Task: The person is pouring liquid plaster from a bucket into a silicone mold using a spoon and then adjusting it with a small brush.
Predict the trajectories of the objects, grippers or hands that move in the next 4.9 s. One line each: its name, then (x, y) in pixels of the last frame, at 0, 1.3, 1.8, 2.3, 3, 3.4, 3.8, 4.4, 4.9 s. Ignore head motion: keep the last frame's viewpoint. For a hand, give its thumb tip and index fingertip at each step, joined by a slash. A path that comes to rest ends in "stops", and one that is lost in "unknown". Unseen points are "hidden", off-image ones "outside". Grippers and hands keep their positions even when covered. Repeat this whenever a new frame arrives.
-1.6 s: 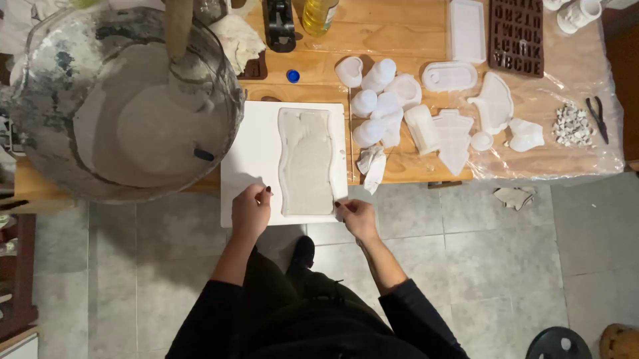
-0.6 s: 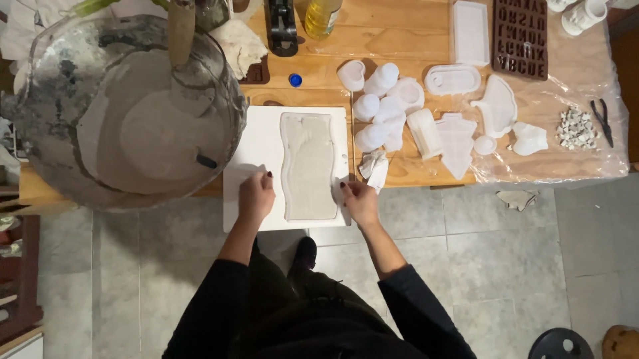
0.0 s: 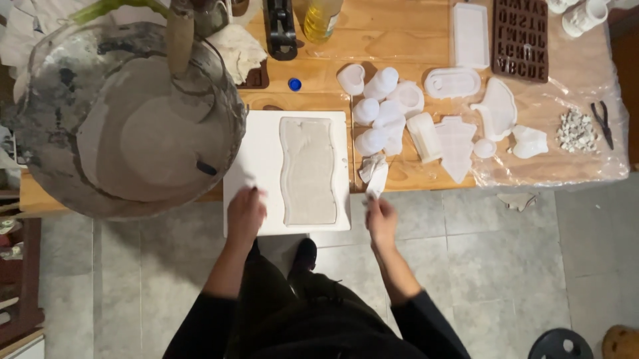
white square board: (287, 172) (281, 166) (280, 166) (285, 166) (286, 169) (332, 204) (245, 132) (55, 136) (50, 145)
wavy rectangular silicone mold: (309, 171) (301, 167) (300, 166) (301, 167) (303, 168) (357, 204) (283, 133) (84, 123) (82, 134)
left hand: (255, 190)/(264, 199) (248, 252)/(258, 261) (244, 249)/(253, 251) (190, 213)/(226, 211) (249, 213)/(260, 205) (294, 282)/(301, 274) (220, 254)/(231, 237) (2, 244)/(11, 209) outside
right hand: (371, 201)/(364, 207) (364, 203)/(330, 206) (367, 202)/(328, 208) (361, 203)/(331, 206) (348, 224)/(339, 208) (421, 279)/(409, 257) (375, 233)/(364, 201) (167, 113)/(165, 107) (157, 140)/(88, 104)

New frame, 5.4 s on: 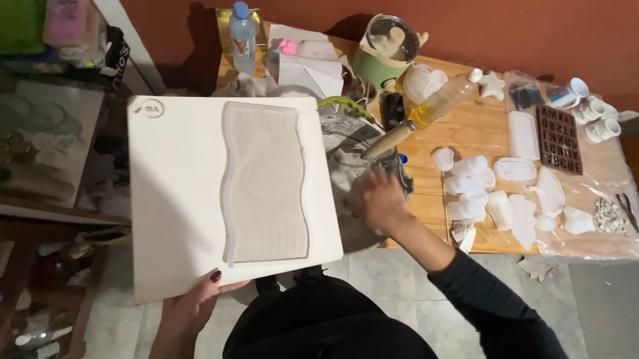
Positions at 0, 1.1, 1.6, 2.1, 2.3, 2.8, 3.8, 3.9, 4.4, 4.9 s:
white square board: (232, 193) (215, 185) (199, 185) (183, 185) (142, 170) (132, 165) (176, 169) (173, 168) (180, 169) (243, 159)
wavy rectangular silicone mold: (265, 183) (254, 173) (232, 168) (208, 164) (177, 150) (176, 144) (217, 155) (214, 155) (219, 156) (277, 152)
spoon with dark blue handle: (356, 210) (356, 210) (356, 210) (356, 210) (356, 210) (356, 210) (334, 181) (333, 192) (355, 197) (436, 183)
crumpled white paper towel: (463, 234) (463, 234) (466, 233) (452, 222) (458, 222) hidden hidden hidden hidden (458, 237)
left hand: (214, 272)/(209, 245) (216, 312)/(211, 272) unknown
right hand: (362, 211)/(357, 186) (416, 226)/(405, 199) (456, 234)/(475, 233) (455, 231)/(459, 235) (457, 227)/(462, 233) (431, 210)/(435, 198) (341, 182)/(334, 179) (340, 190)/(333, 188) (373, 201)/(368, 199) (464, 194)/(452, 182)

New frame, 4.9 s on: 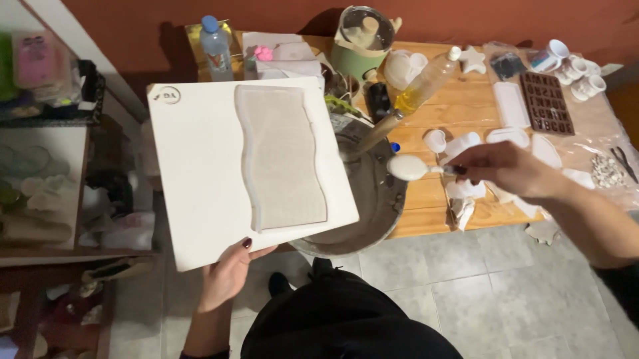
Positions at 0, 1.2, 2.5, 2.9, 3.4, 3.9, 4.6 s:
white square board: (252, 168) (292, 166) (169, 180) (185, 175) (245, 171) (283, 180) (284, 182)
wavy rectangular silicone mold: (283, 158) (320, 158) (206, 165) (218, 161) (274, 162) (313, 173) (313, 174)
spoon with dark blue handle: (437, 169) (381, 210) (327, 191) (361, 188) (451, 166) (387, 144) (392, 119)
left hand: (244, 248)/(244, 231) (271, 244)/(276, 256) (178, 266)/(146, 230) (187, 252)/(172, 220) (234, 248)/(239, 222) (256, 256)/(248, 219) (255, 260)/(243, 220)
right hand: (465, 175)/(452, 166) (418, 220)/(407, 211) (338, 191)/(334, 189) (380, 191)/(373, 190) (479, 175)/(464, 166) (409, 154)/(399, 142) (415, 131)/(407, 119)

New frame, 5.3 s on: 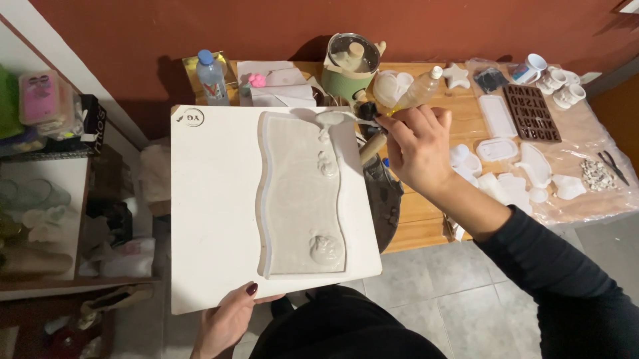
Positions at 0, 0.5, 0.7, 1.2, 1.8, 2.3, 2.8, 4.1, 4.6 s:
white square board: (271, 203) (270, 203) (264, 205) (174, 222) (164, 224) (193, 205) (234, 208) (259, 209) (261, 209)
wavy rectangular silicone mold: (302, 194) (301, 194) (294, 193) (210, 204) (197, 205) (225, 189) (265, 195) (290, 200) (291, 199)
spoon with dark blue handle: (363, 122) (361, 126) (354, 139) (342, 194) (336, 206) (365, 189) (405, 142) (355, 128) (355, 141)
left hand: (248, 290)/(241, 253) (248, 289)/(239, 252) (244, 287)/(234, 252) (180, 305)/(151, 277) (167, 311)/(142, 278) (188, 285)/(163, 248) (221, 288)/(218, 254) (239, 296)/(223, 256) (239, 296)/(227, 256)
right hand: (394, 130)/(381, 121) (385, 134)/(378, 122) (375, 147)/(365, 142) (348, 189)/(343, 187) (357, 207)/(347, 205) (389, 190)/(380, 183) (435, 147)/(419, 142) (381, 127)/(374, 122) (379, 147)/(369, 135)

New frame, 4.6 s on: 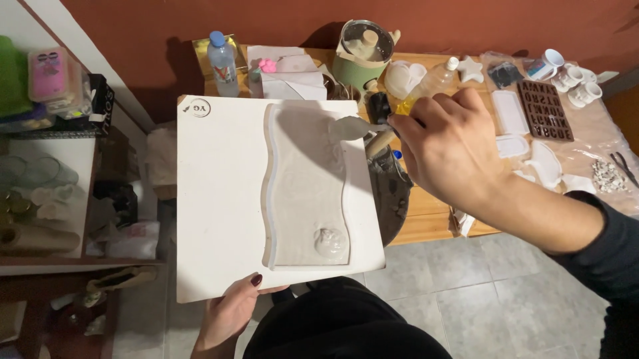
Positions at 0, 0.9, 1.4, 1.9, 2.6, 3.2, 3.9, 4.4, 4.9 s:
white square board: (277, 194) (279, 195) (277, 192) (211, 200) (181, 210) (262, 196) (288, 182) (288, 188) (285, 188)
wavy rectangular silicone mold: (307, 185) (306, 186) (303, 183) (247, 183) (217, 191) (287, 183) (316, 175) (316, 181) (312, 182)
spoon with dark blue handle: (379, 128) (375, 135) (366, 143) (376, 158) (349, 192) (436, 136) (345, 191) (363, 142) (346, 122)
left hand: (252, 279)/(241, 239) (254, 278)/(235, 236) (251, 273)/(238, 234) (211, 285)/(191, 249) (183, 298)/(159, 262) (242, 276)/(262, 268) (263, 269)/(266, 243) (260, 276)/(274, 265) (260, 275)/(274, 259)
right hand: (404, 134)/(395, 121) (404, 142)/(392, 129) (398, 148)/(382, 147) (392, 164)/(387, 159) (367, 194)/(360, 193) (469, 146)/(454, 138) (381, 199)/(364, 187) (389, 159)/(377, 150) (373, 132)/(363, 122)

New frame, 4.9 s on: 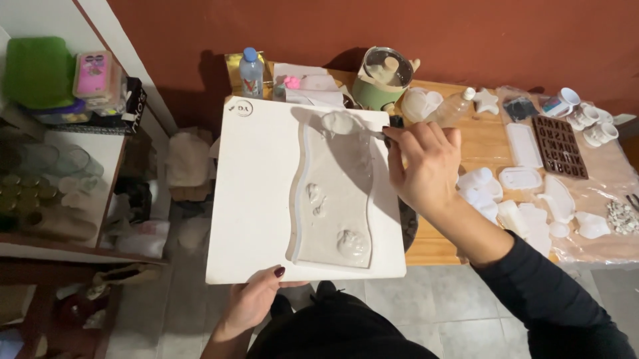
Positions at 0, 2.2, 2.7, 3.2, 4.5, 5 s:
white square board: (307, 192) hidden hidden (403, 191) (421, 251) (412, 254)
wavy rectangular silicone mold: (332, 188) hidden hidden (438, 188) (435, 251) (426, 251)
spoon with dark blue handle: (372, 133) hidden hidden hidden (359, 226) (359, 226)
right hand: (397, 144)/(389, 134) (339, 199)/(350, 174) (355, 229)/(366, 193) (521, 280)/(520, 250) (492, 279)/(482, 258) (479, 224)/(493, 204)

